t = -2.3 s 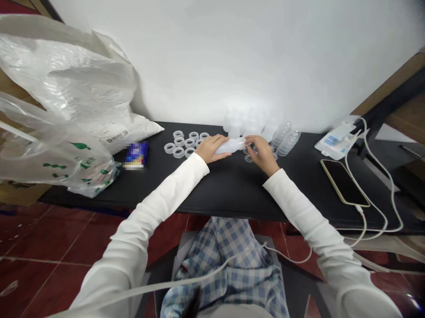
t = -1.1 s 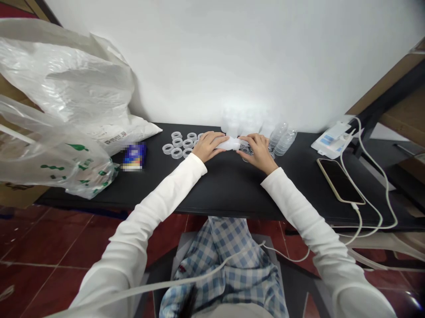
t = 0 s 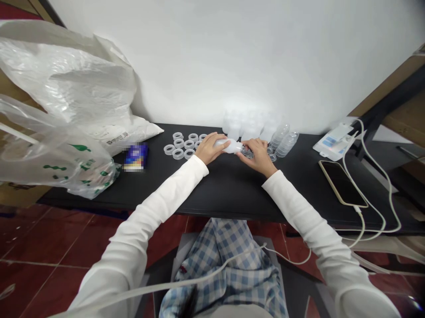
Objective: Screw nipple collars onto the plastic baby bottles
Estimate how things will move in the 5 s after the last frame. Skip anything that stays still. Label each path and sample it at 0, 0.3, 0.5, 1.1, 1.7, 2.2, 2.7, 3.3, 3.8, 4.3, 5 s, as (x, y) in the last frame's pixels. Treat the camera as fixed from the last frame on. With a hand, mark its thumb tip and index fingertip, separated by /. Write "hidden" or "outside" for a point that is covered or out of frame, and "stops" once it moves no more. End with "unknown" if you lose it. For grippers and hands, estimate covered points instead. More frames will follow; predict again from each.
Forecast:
frosted plastic baby bottle: (226, 146) (225, 145) (225, 145) (225, 145) (225, 145) (227, 154) (225, 153) (228, 145) (227, 141) (190, 125) (190, 125)
bottle collar with nipple: (238, 147) (238, 146) (238, 141) (238, 141) (237, 142) (240, 153) (238, 150) (238, 144) (238, 141) (186, 114) (188, 115)
clear dome bottle cap: (294, 136) (294, 136) (294, 136) (296, 129) (249, 142) (246, 153) (244, 149) (244, 144) (244, 141) (184, 106) (186, 107)
left hand: (225, 149)/(230, 143) (224, 147)/(230, 142) (228, 153)/(224, 139) (228, 151)/(224, 138) (228, 151)/(228, 136) (232, 159)/(233, 146) (232, 148)/(230, 148) (232, 155)/(231, 136) (230, 149)/(229, 134) (192, 121)/(183, 115) (181, 136)/(177, 129)
right hand: (237, 153)/(239, 147) (237, 152)/(239, 146) (260, 135)/(263, 124) (290, 126)/(301, 116) (249, 142)/(252, 137) (247, 147)/(246, 147) (248, 138)/(243, 146) (243, 138)/(241, 139) (248, 131)/(245, 141) (235, 157)/(237, 158) (249, 156)/(244, 153)

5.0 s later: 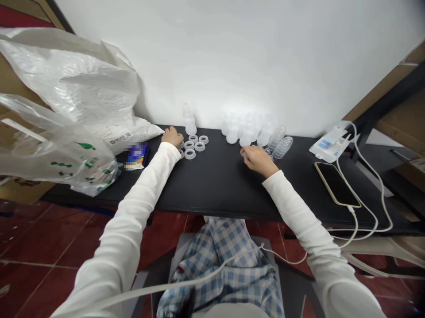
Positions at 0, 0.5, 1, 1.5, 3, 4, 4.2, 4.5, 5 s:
translucent screw collar ring: hidden hidden (182, 136) (221, 143) (229, 152) stops
clear silicone nipple: hidden (241, 154) (233, 152) (230, 152) (231, 154) (231, 151) stops
left hand: (181, 137)/(177, 130) (183, 134)/(182, 129) (185, 138)/(183, 135) (217, 134)/(217, 140) (234, 151)/(231, 149) (232, 153)/(226, 150) stops
right hand: (246, 157)/(242, 154) (241, 151)/(241, 152) (235, 151)/(233, 152) (234, 151)/(233, 152) (231, 150)/(233, 153) (231, 151)/(232, 150) stops

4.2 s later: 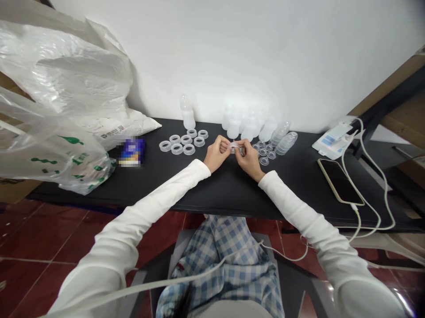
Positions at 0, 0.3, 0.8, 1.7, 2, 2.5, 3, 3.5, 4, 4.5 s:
translucent screw collar ring: (232, 147) (232, 145) (233, 146) (232, 149) (231, 149) (232, 150) (232, 149) (229, 147) (235, 145) (240, 141)
clear silicone nipple: (233, 146) (233, 144) (234, 146) (233, 146) (232, 146) (233, 147) (233, 147) (233, 146) (238, 145) (245, 141)
left hand: (235, 148)/(228, 146) (236, 148)/(229, 144) (236, 150)/(228, 145) (235, 147)/(228, 147) (234, 147)/(227, 147) (235, 147)/(229, 147) (235, 146)/(228, 146) (231, 147)/(227, 141) (226, 128)/(222, 122) (236, 133)/(227, 126)
right hand: (233, 147)/(235, 146) (232, 148)/(233, 143) (231, 148)/(234, 145) (233, 146)/(234, 147) (231, 147)/(233, 148) (233, 147)/(234, 149) (232, 148)/(235, 145) (232, 147)/(232, 144) (236, 144)/(241, 143) (242, 140)/(247, 140)

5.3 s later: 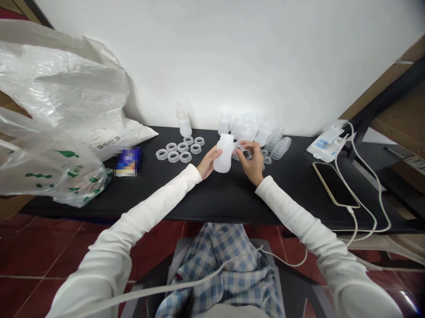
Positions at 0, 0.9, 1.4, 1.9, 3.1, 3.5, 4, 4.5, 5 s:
left hand: (221, 149)/(230, 143) (226, 159)/(222, 145) (222, 163)/(224, 144) (229, 165)/(229, 147) (228, 160)/(228, 147) (227, 163)/(226, 145) (227, 162)/(224, 146) (226, 164)/(227, 148) (227, 160)/(226, 144)
right hand: (237, 149)/(243, 148) (238, 149)/(238, 143) (235, 154)/(232, 145) (234, 149)/(244, 157) (242, 145)/(239, 151) (233, 155)/(237, 153) (231, 159)/(233, 148) (231, 160)/(234, 153) (242, 147)/(240, 143)

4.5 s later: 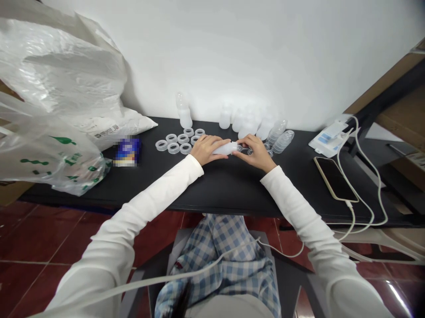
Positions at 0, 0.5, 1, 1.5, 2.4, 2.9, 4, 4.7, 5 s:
translucent screw collar ring: (235, 148) (235, 143) (230, 139) (233, 140) (236, 149) (234, 149) (206, 108) stops
clear silicone nipple: (240, 147) (240, 142) (236, 137) (239, 139) hidden hidden hidden hidden hidden
frosted plastic baby bottle: (223, 148) (223, 145) (218, 142) (221, 144) (225, 150) (224, 150) (207, 120) stops
clear dome bottle cap: (289, 135) (289, 135) (292, 132) (242, 138) (241, 148) (239, 148) (205, 100) stops
left hand: (227, 157)/(228, 140) (228, 153)/(227, 137) (225, 147)/(220, 133) (227, 151)/(224, 135) (231, 156)/(231, 142) (230, 158)/(231, 142) (210, 112)/(201, 107) (165, 154)/(172, 141) (164, 153)/(165, 145)
right hand: (232, 153)/(235, 146) (243, 139)/(241, 136) (288, 126)/(295, 121) (245, 138)/(243, 133) (238, 135)/(242, 148) (239, 138)/(238, 144) (240, 149)/(233, 149) (235, 145)/(232, 143) (235, 145)/(232, 144)

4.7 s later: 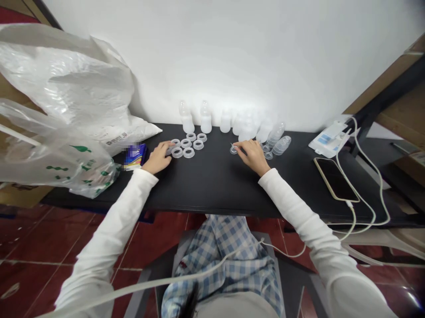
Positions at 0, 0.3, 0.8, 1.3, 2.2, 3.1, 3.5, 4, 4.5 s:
translucent screw collar ring: (167, 150) (163, 154) (232, 146) (236, 147) (230, 151) stops
left hand: (169, 158)/(175, 146) (168, 157)/(169, 150) (231, 140)/(230, 143) (237, 147)/(236, 142) (232, 150)/(231, 149) (231, 150)/(231, 149) (232, 152)/(230, 152) (230, 152)/(227, 147) (229, 154)/(227, 149)
right hand: (235, 148)/(232, 146) (235, 148)/(233, 147) (237, 146)/(234, 144) (237, 145)/(240, 141) (230, 150)/(235, 150) (230, 152)/(234, 151) (230, 152)/(235, 152) (231, 150)/(234, 147) (229, 152)/(236, 151)

